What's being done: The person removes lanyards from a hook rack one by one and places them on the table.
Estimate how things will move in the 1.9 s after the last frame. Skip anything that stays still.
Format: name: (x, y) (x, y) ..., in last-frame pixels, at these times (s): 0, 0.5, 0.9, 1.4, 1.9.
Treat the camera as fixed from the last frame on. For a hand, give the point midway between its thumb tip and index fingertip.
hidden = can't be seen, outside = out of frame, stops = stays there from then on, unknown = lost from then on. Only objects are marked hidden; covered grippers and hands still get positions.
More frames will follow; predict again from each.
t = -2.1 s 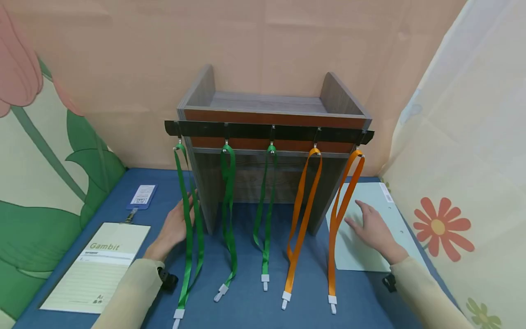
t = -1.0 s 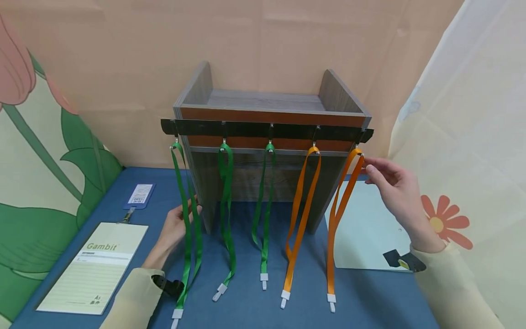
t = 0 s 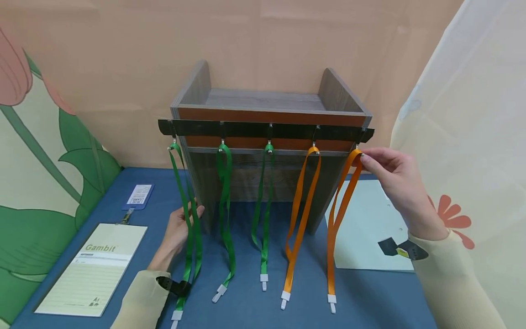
orange lanyard: (334, 219) (346, 216) (364, 202) (384, 186) (387, 180)
right hand: (356, 156) (376, 148) (401, 132) (421, 105) (421, 88)

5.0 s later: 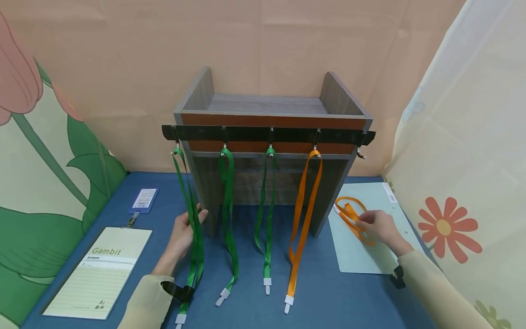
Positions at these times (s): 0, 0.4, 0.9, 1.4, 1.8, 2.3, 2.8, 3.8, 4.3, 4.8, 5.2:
orange lanyard: (301, 229) (301, 229) (301, 229) (301, 229) (301, 229) (302, 228) (304, 229) (356, 196) (377, 192) (395, 193) (396, 206)
right hand: (354, 222) (354, 219) (344, 208) (329, 193) (318, 167) (315, 161) (321, 162) (391, 122) (424, 116) (447, 122) (443, 141)

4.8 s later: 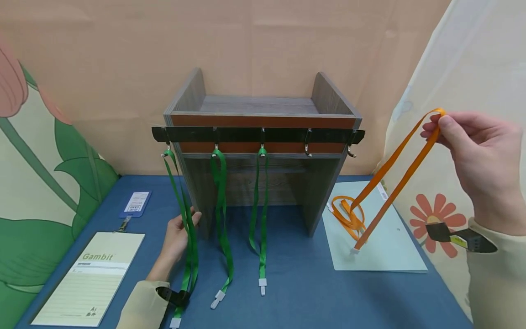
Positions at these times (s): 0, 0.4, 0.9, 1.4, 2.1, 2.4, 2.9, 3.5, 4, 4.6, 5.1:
orange lanyard: (385, 190) (387, 203) (374, 214) (366, 229) (369, 238) (375, 244) (370, 254) (360, 252) (359, 254) (357, 256) (353, 259)
right hand: (433, 120) (429, 138) (419, 163) (419, 190) (423, 206) (432, 211) (391, 222) (365, 235) (356, 247) (354, 249) (336, 236)

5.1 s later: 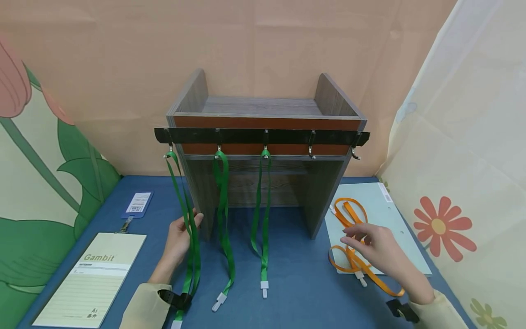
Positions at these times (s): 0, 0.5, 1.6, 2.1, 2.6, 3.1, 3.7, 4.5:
green lanyard: (262, 223) (262, 223) (262, 221) (263, 222) (275, 221) (300, 219) (335, 188) (353, 207)
right hand: (339, 238) (313, 221) (267, 160) (265, 160) (286, 161) (322, 144) (361, 119) (384, 149)

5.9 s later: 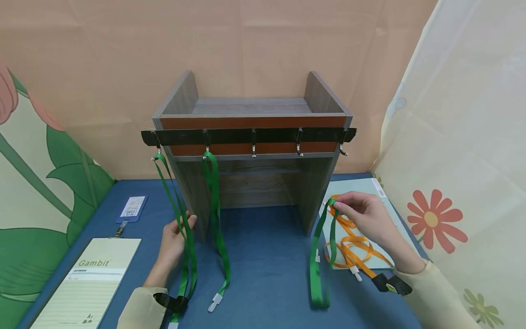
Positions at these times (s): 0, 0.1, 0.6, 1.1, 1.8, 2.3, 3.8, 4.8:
green lanyard: (320, 254) (320, 260) (321, 268) (315, 272) (312, 274) (298, 278) stops
green lanyard: (215, 226) (215, 226) (215, 226) (215, 226) (215, 226) (215, 226) (217, 226) (228, 223)
right hand: (330, 206) (328, 210) (324, 231) (321, 262) (318, 279) (309, 250) (206, 163) (222, 165)

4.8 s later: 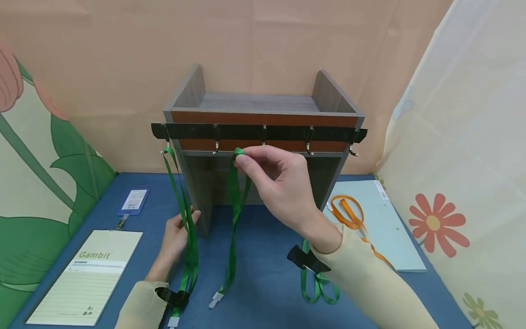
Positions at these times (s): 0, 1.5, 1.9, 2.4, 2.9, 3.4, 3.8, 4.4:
green lanyard: (235, 220) (281, 208) (289, 224) (288, 228) (280, 253) (279, 271) (275, 275) (270, 278)
right hand: (234, 161) (294, 153) (293, 175) (295, 179) (284, 209) (280, 222) (277, 229) (275, 242)

